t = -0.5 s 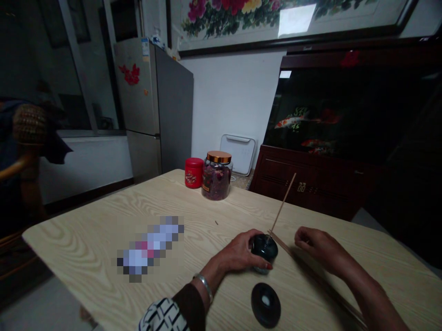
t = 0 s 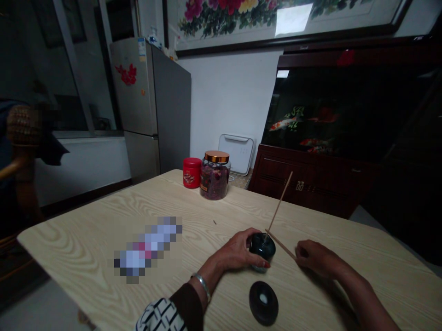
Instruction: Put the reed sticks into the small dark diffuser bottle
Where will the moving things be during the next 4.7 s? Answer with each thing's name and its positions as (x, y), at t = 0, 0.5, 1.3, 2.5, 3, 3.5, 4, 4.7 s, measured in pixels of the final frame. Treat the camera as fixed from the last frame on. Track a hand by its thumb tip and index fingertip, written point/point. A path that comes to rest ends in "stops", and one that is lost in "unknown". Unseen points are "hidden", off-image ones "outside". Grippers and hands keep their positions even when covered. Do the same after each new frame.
thin wooden reed stick: hidden (308, 268) (304, 256) (281, 206) stops
thin wooden reed stick: hidden hidden hidden hidden hidden hidden (326, 201) (282, 210)
right hand: (302, 259)/(301, 260) (301, 259)/(299, 260) (297, 249)/(305, 254) (287, 223)/(287, 231) (300, 260)/(298, 260) unknown

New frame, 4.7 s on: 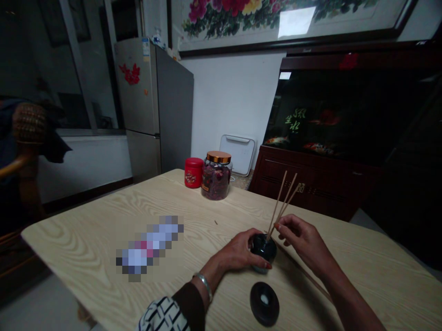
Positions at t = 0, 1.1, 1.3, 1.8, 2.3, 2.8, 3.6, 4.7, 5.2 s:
thin wooden reed stick: hidden (309, 259) (319, 226) (318, 200) (290, 206) hidden hidden hidden hidden
thin wooden reed stick: hidden hidden hidden hidden hidden hidden hidden (322, 201) (282, 206)
right hand: (276, 223)/(278, 228) (304, 252)/(303, 253) (318, 220)/(317, 218) (307, 207)/(310, 206) (281, 217)/(283, 217) (275, 223)/(275, 226) (301, 262)/(298, 263) (313, 206)/(315, 205) (275, 221)/(275, 221)

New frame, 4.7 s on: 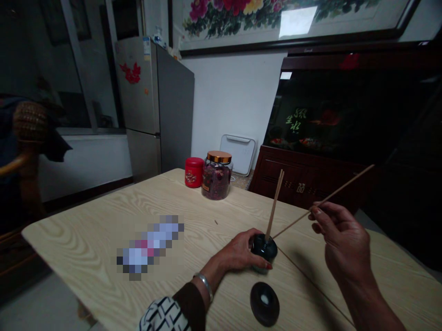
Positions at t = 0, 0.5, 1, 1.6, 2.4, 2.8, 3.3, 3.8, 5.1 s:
thin wooden reed stick: (323, 201) (283, 206) (278, 206) (278, 206) (278, 206) hidden hidden hidden hidden
thin wooden reed stick: (316, 287) (313, 283) (311, 279) (306, 256) (306, 204) (277, 210) hidden hidden hidden
left hand: (273, 274)/(269, 241) (273, 272)/(269, 240) (273, 273)/(270, 241) (273, 274)/(269, 240) (273, 274)/(269, 240) (273, 272)/(269, 239) (274, 273)/(269, 240) (271, 270)/(269, 241) (272, 193)/(262, 122)
right hand: (314, 207)/(316, 206) (276, 222)/(276, 221) (305, 264)/(301, 264) (300, 246)/(299, 248) (298, 212)/(300, 209) (273, 225)/(273, 225) (291, 215)/(291, 214) (283, 307)/(262, 282) outside

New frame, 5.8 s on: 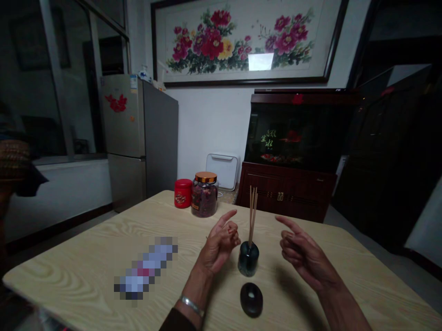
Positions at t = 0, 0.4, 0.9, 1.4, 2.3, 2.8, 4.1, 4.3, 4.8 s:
round black bottle lid: (251, 300) (251, 300) (251, 300) (251, 300) (251, 299) (262, 240) (252, 238) stops
bunch of wooden reed sticks: (252, 216) (252, 213) (256, 209) (284, 209) (291, 262) stops
left hand: (234, 233)/(235, 213) (255, 273)/(251, 241) stops
right hand: (287, 234)/(278, 219) (249, 237)/(247, 232) (250, 225)/(246, 232) (286, 222)/(286, 228) (259, 308)/(250, 279) (258, 246)/(258, 228) (248, 244)/(248, 230) (250, 249)/(248, 229) (252, 251)/(255, 221)

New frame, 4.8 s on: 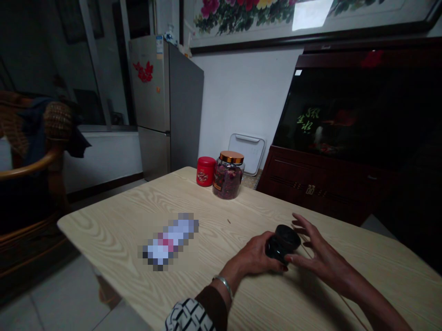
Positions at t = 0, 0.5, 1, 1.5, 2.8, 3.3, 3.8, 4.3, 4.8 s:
left hand: (289, 275)/(283, 239) (290, 274)/(283, 240) (290, 275)/(282, 239) (290, 275)/(283, 239) (289, 280)/(283, 233) (259, 218)/(254, 229) (279, 182)/(269, 220) (270, 189)/(270, 236) (280, 238)/(270, 227)
right hand: (289, 251)/(293, 216) (297, 254)/(304, 216) (297, 253)/(303, 216) (294, 250)/(293, 216) (287, 250)/(291, 231) (306, 248)/(297, 259) outside/(426, 264) outside (306, 235)/(308, 240)

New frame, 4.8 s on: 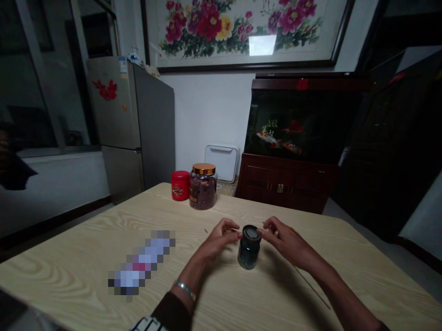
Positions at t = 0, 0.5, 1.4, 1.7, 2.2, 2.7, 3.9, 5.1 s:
round black bottle lid: (251, 234) (250, 233) (251, 233) (251, 232) (252, 232) (279, 226) (241, 291) (241, 291)
left hand: (242, 234)/(236, 227) (253, 262)/(249, 242) (253, 263)/(250, 240) (253, 264)/(250, 241) (253, 263)/(250, 240) stops
right hand: (260, 227)/(265, 231) (244, 237)/(248, 232) (248, 239)/(246, 225) (245, 240)/(243, 219) (247, 239)/(247, 227) (274, 227)/(279, 221) (292, 260)/(291, 264) (259, 217)/(260, 213)

